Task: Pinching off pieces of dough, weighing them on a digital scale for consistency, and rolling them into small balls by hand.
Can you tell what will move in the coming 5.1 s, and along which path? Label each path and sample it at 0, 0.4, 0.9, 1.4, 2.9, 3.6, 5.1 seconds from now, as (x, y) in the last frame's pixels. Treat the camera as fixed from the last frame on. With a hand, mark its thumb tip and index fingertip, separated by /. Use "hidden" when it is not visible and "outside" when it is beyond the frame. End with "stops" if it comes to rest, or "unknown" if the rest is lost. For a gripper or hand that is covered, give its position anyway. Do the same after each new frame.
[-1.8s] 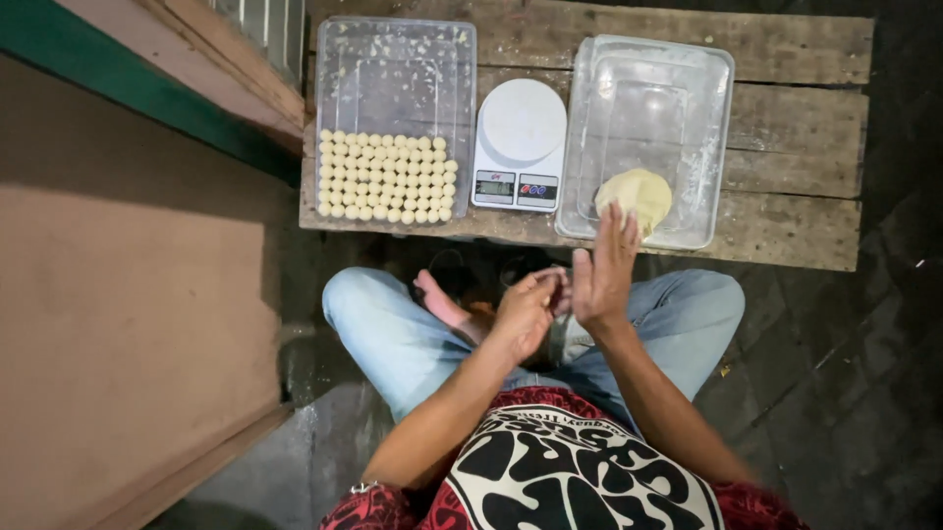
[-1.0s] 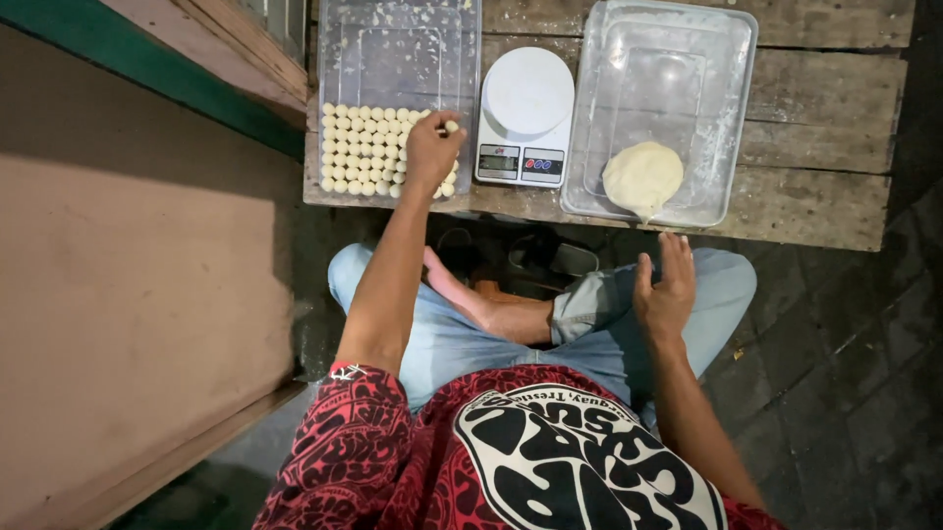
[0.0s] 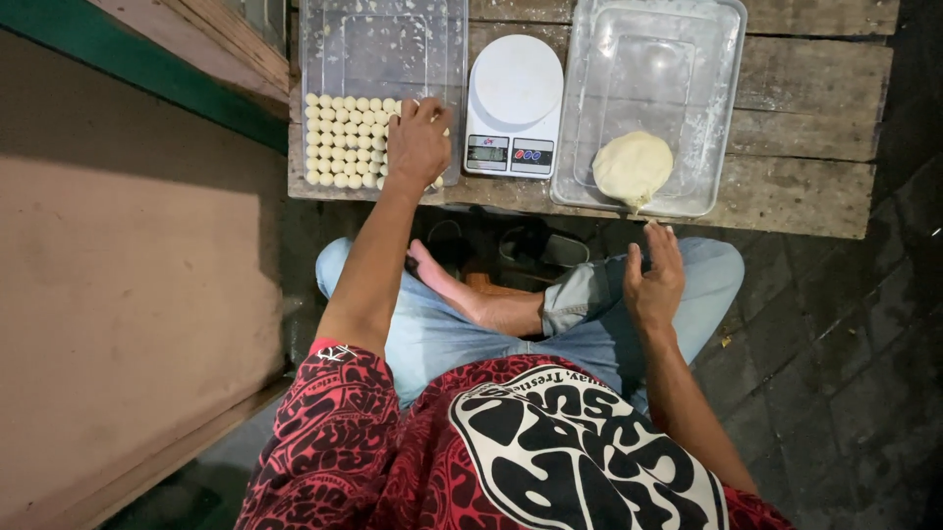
left hand: (439, 136)/(448, 113) (436, 143)/(441, 100) (577, 259)/(596, 221) (598, 246)/(619, 208) (606, 231)/(620, 203) (607, 226)/(624, 201) (613, 225)/(649, 196)
right hand: (633, 251)/(646, 228) (646, 243)/(658, 224) (621, 209)/(654, 198) (633, 198)/(661, 199) (643, 211)/(661, 205) (647, 209)/(661, 205) (650, 213)/(665, 210)

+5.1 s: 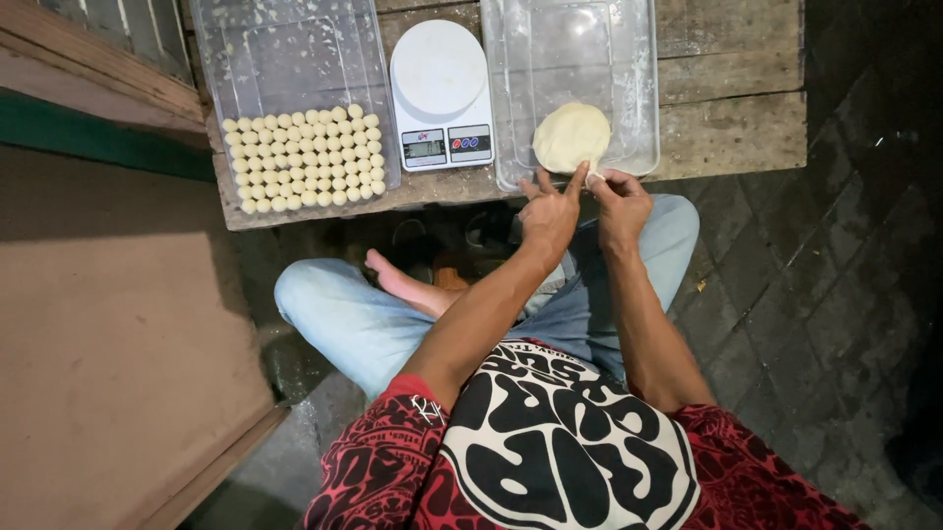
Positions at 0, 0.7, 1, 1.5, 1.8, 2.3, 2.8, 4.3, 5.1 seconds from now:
small piece of dough: (594, 178) (568, 184) (554, 182) (445, 104) (438, 71) stops
tiny pinch of dough: hidden hidden hidden hidden hidden hidden hidden (532, 217) (428, 86)
left hand: (559, 195)/(586, 160) (577, 201)/(568, 165) (559, 188)/(556, 176) (462, 101)/(456, 97) (435, 84)/(435, 65) (495, 272)/(495, 257) (494, 271)/(498, 262) (506, 260)/(500, 233) (442, 88)/(438, 80)
right hand: (589, 177)/(603, 171) (619, 190)/(585, 171) (605, 186)/(569, 178) (599, 196)/(570, 183) (588, 194)/(564, 182) (578, 190)/(582, 184) (577, 170)/(596, 163) (533, 221)/(554, 188) (520, 230)/(516, 213)

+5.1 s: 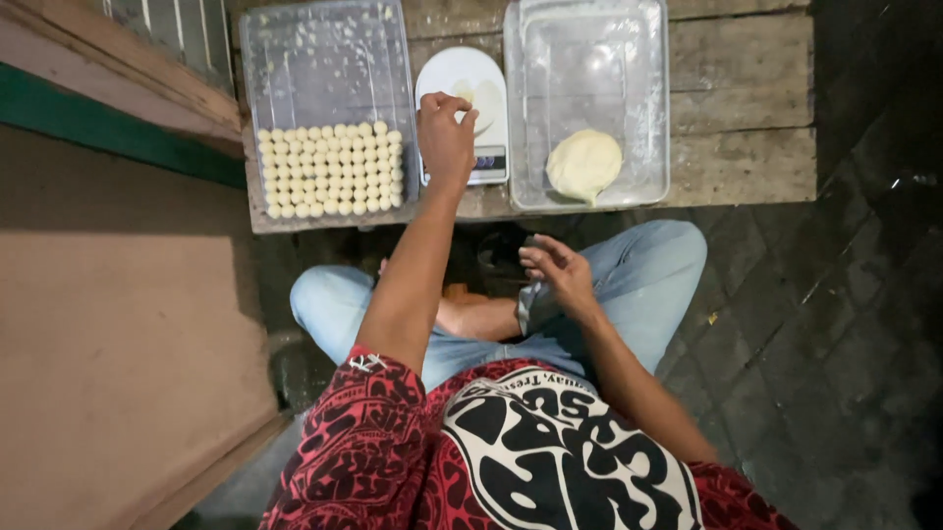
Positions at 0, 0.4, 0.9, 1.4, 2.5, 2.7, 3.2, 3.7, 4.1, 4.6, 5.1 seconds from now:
small piece of dough: (464, 94) (459, 86) (496, 163) (532, 238) (478, 270) (485, 254) hidden hidden hidden hidden hidden
left hand: (473, 118)/(469, 110) (466, 109)/(463, 99) (475, 96)/(470, 86) (527, 234)/(528, 227) (471, 273)/(476, 270) (483, 240)/(489, 247) (482, 226)/(491, 212) (464, 229)/(486, 190) (469, 234)/(495, 191) (471, 230)/(496, 192) (476, 225)/(489, 206)
right hand: (539, 254)/(535, 238) (535, 252)/(537, 237) (533, 255)/(535, 238) (534, 252)/(543, 230) (488, 289)/(489, 277) (495, 270)/(500, 258) (473, 252)/(480, 227) (448, 249)/(436, 188) (446, 255)/(432, 198) (450, 243)/(439, 181) (442, 275)/(433, 214)

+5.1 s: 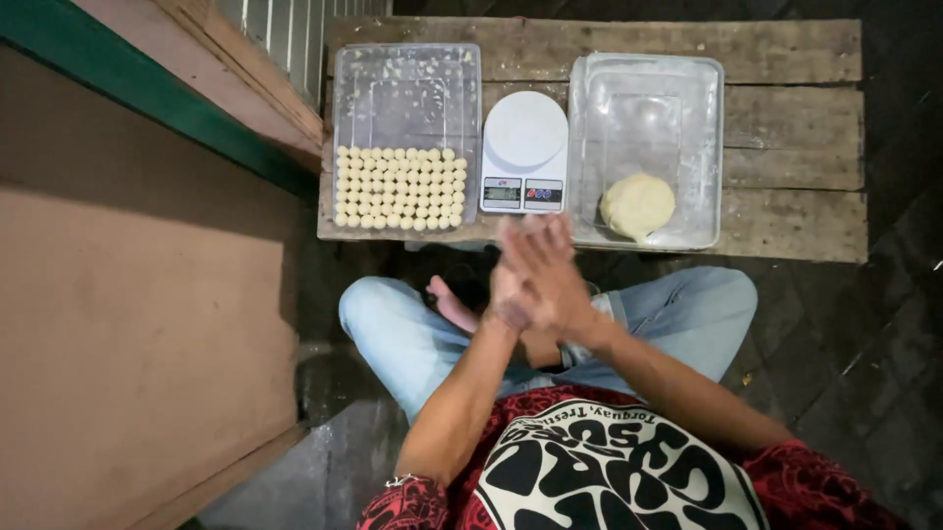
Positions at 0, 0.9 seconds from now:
left hand: (529, 252)/(541, 236) (535, 257)/(538, 258)
right hand: (504, 291)/(502, 232) (563, 268)/(569, 219)

